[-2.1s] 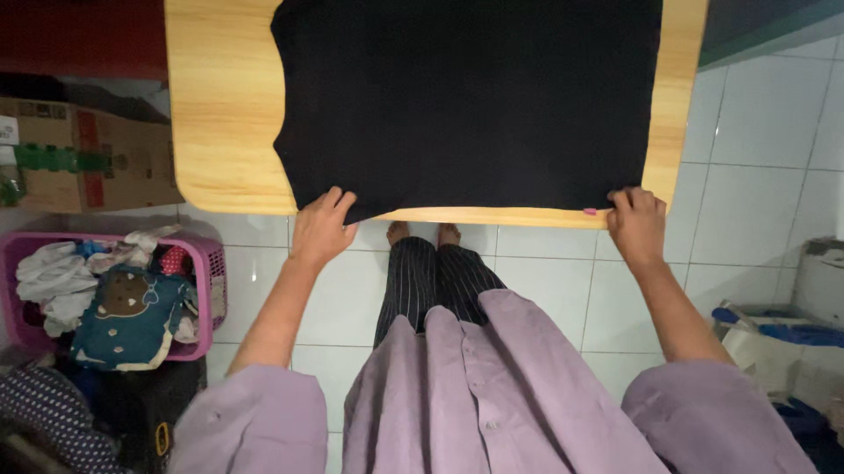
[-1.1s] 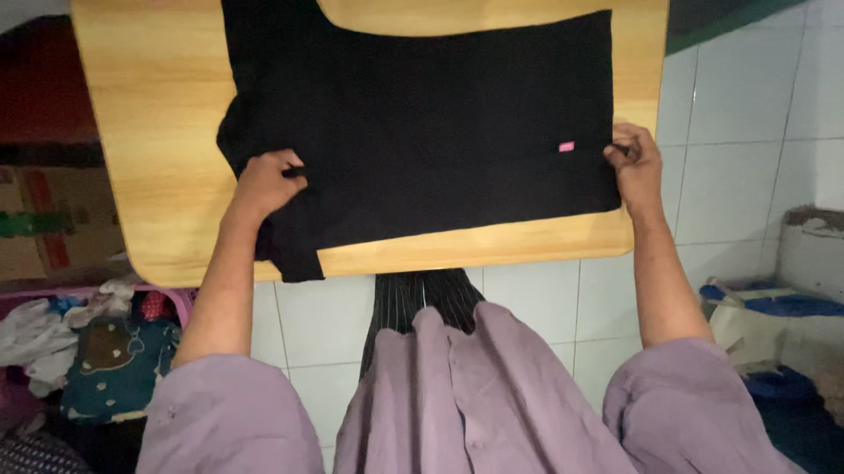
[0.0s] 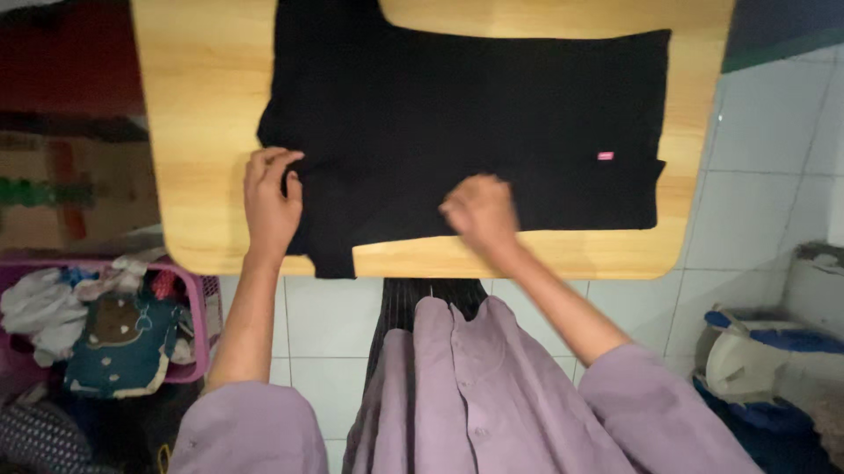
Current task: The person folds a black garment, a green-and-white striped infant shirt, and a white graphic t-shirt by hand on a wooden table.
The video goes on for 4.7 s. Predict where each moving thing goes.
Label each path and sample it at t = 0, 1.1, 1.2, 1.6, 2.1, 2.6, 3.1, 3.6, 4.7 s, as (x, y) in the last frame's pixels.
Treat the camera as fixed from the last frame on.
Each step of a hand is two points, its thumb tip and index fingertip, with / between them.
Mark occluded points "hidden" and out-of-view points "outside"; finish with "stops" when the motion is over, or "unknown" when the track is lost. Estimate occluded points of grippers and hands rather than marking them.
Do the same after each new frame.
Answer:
black long-sleeved garment: (455, 132) (480, 119) (478, 119) (468, 129) (450, 136) (448, 131) (447, 131) (433, 121) (433, 132)
left hand: (292, 175)/(297, 155) (319, 203)/(324, 163) (321, 210)/(323, 163) (423, 169)/(434, 168) (450, 208)/(458, 189) (373, 177)/(380, 167) (345, 244)/(341, 237) (299, 198)/(302, 170) (431, 181)/(431, 157)
right hand: (447, 207)/(449, 204) (524, 180)/(525, 167) (519, 187)/(521, 165) (497, 201)/(497, 193) (504, 202)/(502, 195) (512, 196)/(514, 177) (434, 181)/(439, 173) (422, 142)/(422, 125) (592, 228)/(599, 210)

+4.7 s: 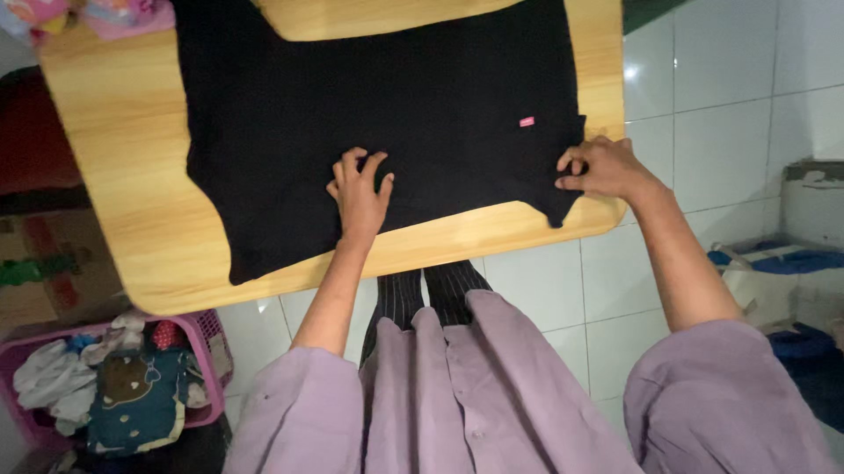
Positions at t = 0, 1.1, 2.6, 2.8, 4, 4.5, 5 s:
black long-sleeved garment: (380, 132) (379, 132) (402, 155) (401, 163) (438, 153) (433, 157) (429, 153)
left hand: (390, 180)/(384, 157) (364, 151)/(359, 130) (303, 244)/(313, 212) (276, 235)/(279, 205) (379, 231)/(384, 227) (290, 176)/(264, 148) (296, 157)/(309, 155)
right hand: (556, 190)/(560, 172) (573, 122)/(565, 112) (569, 138)/(571, 114) (586, 124)/(583, 117) (381, 198)/(362, 181) (392, 243)/(366, 213) (429, 206)/(431, 191)

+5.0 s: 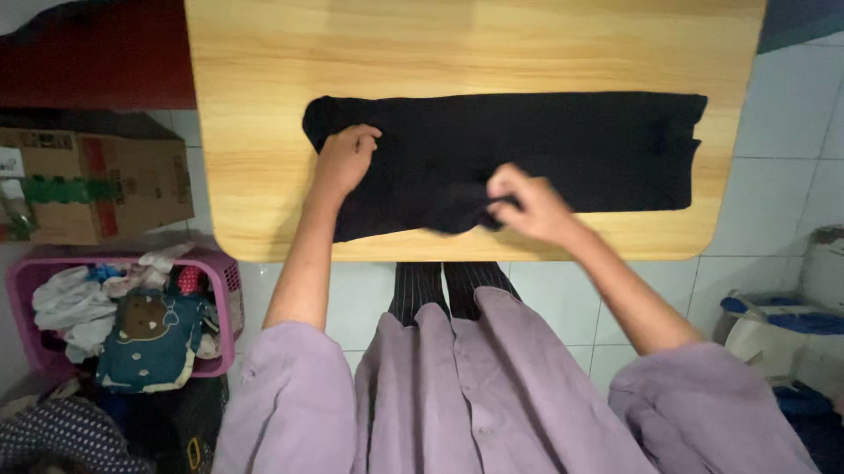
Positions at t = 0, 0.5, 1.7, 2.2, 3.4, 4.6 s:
black long-sleeved garment: (501, 155) (479, 149) (456, 156) (454, 160) (468, 153) (490, 148)
left hand: (366, 134)/(377, 134) (392, 147)/(371, 130) (423, 170)/(426, 155) (424, 151)/(415, 158) (451, 158)/(464, 122) (308, 111)/(308, 97)
right hand: (492, 208)/(498, 193) (569, 212)/(585, 172) (638, 159)/(643, 162) (652, 124)/(667, 86) (570, 160)/(579, 127) (350, 224)/(345, 216)

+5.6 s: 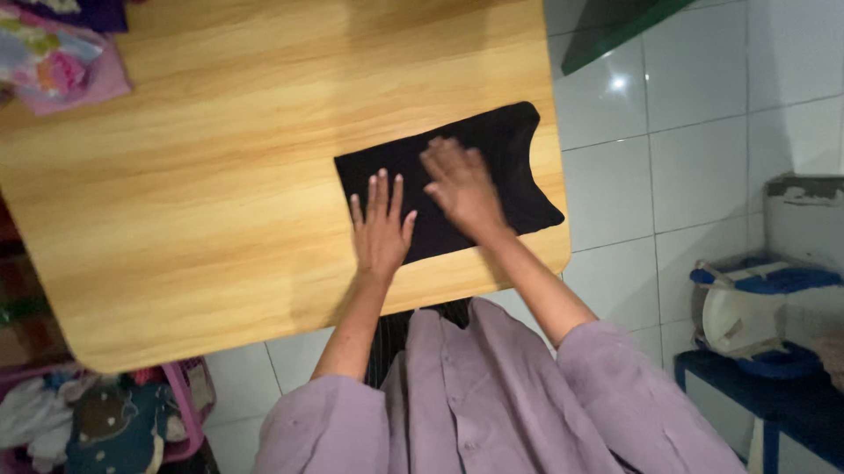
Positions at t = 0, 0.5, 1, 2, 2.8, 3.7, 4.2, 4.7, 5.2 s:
black long-sleeved garment: (446, 184) (411, 179) (415, 165) (449, 146) outside outside stops
left hand: (413, 208)/(394, 171) (374, 276)/(372, 242) (371, 170)/(371, 155) (419, 157)/(389, 134) outside outside outside outside outside
right hand: (437, 182)/(439, 146) (443, 218)/(441, 187) (470, 231)/(467, 210) (460, 175)/(459, 158) outside (326, 19)/outside outside outside outside

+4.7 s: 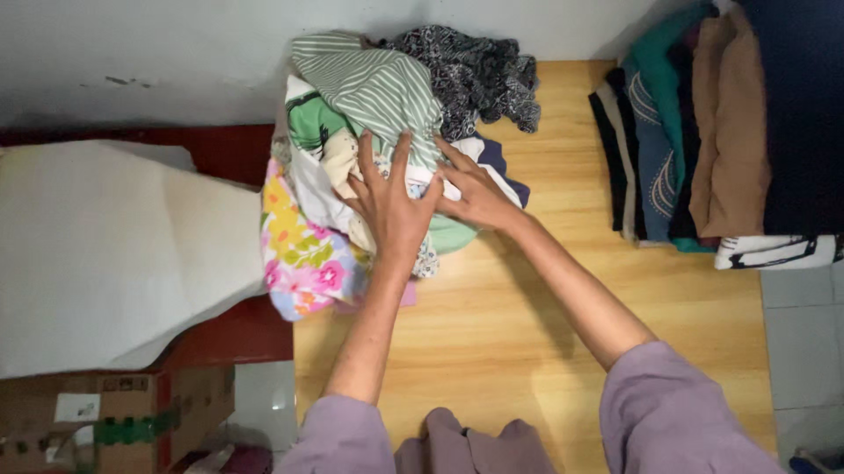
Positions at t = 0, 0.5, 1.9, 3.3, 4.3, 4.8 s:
green-and-white striped infant shirt: (376, 90) (386, 93) (430, 215) (540, 278) (528, 278) (528, 330)
black-and-white patterned garment: (475, 79) (470, 66) (334, 249) (373, 265) (327, 298) (331, 435)
left hand: (436, 181)/(408, 135) (433, 180)/(411, 145) (379, 270)/(350, 229) (379, 270)/(364, 250) (320, 283)/(302, 274) (359, 291)/(358, 258)
right hand: (437, 204)/(434, 164) (487, 97)/(483, 72) (446, 196)/(441, 178) (529, 212)/(537, 181) (493, 310)/(489, 296) (541, 398)/(535, 365)

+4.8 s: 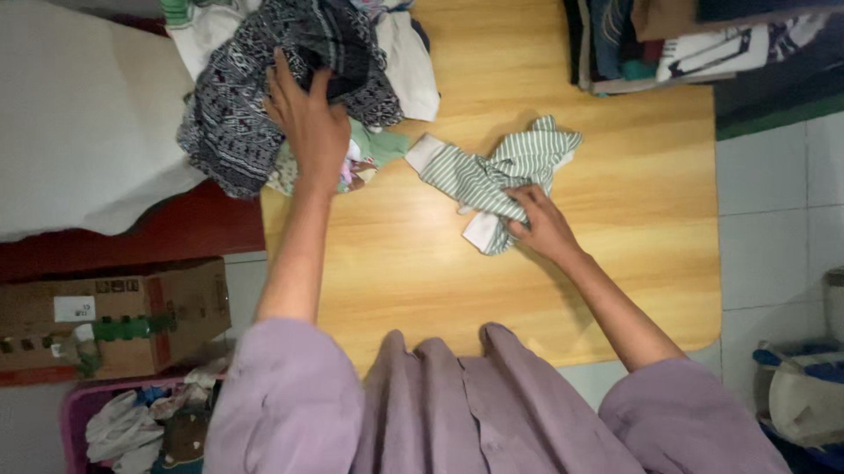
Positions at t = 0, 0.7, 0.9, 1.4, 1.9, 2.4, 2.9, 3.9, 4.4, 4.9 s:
green-and-white striped infant shirt: (504, 178) (506, 232) (504, 229) (496, 226) (596, 137) (513, 214) (496, 208) (538, 228) (549, 231) (536, 230)
black-and-white patterned garment: (277, 86) (330, 296) stops
left hand: (331, 110)/(327, 72) (485, 213)/(476, 192) (399, 194)/(382, 176) (413, 276)/(384, 258) (487, 165)/(494, 123) (448, 263)/(449, 242) (485, 294)/(491, 281) (483, 182)/(468, 166) (485, 183)/(479, 174) (417, 195)/(414, 189)
right hand: (510, 224)/(505, 192) (562, 285)/(559, 278) (637, 266)/(629, 257) (590, 236)/(628, 217) (650, 223)/(648, 202) (536, 270)/(534, 265) (566, 239)/(575, 245) (576, 240)/(569, 215) (577, 201)/(571, 178) (562, 203)/(559, 177)

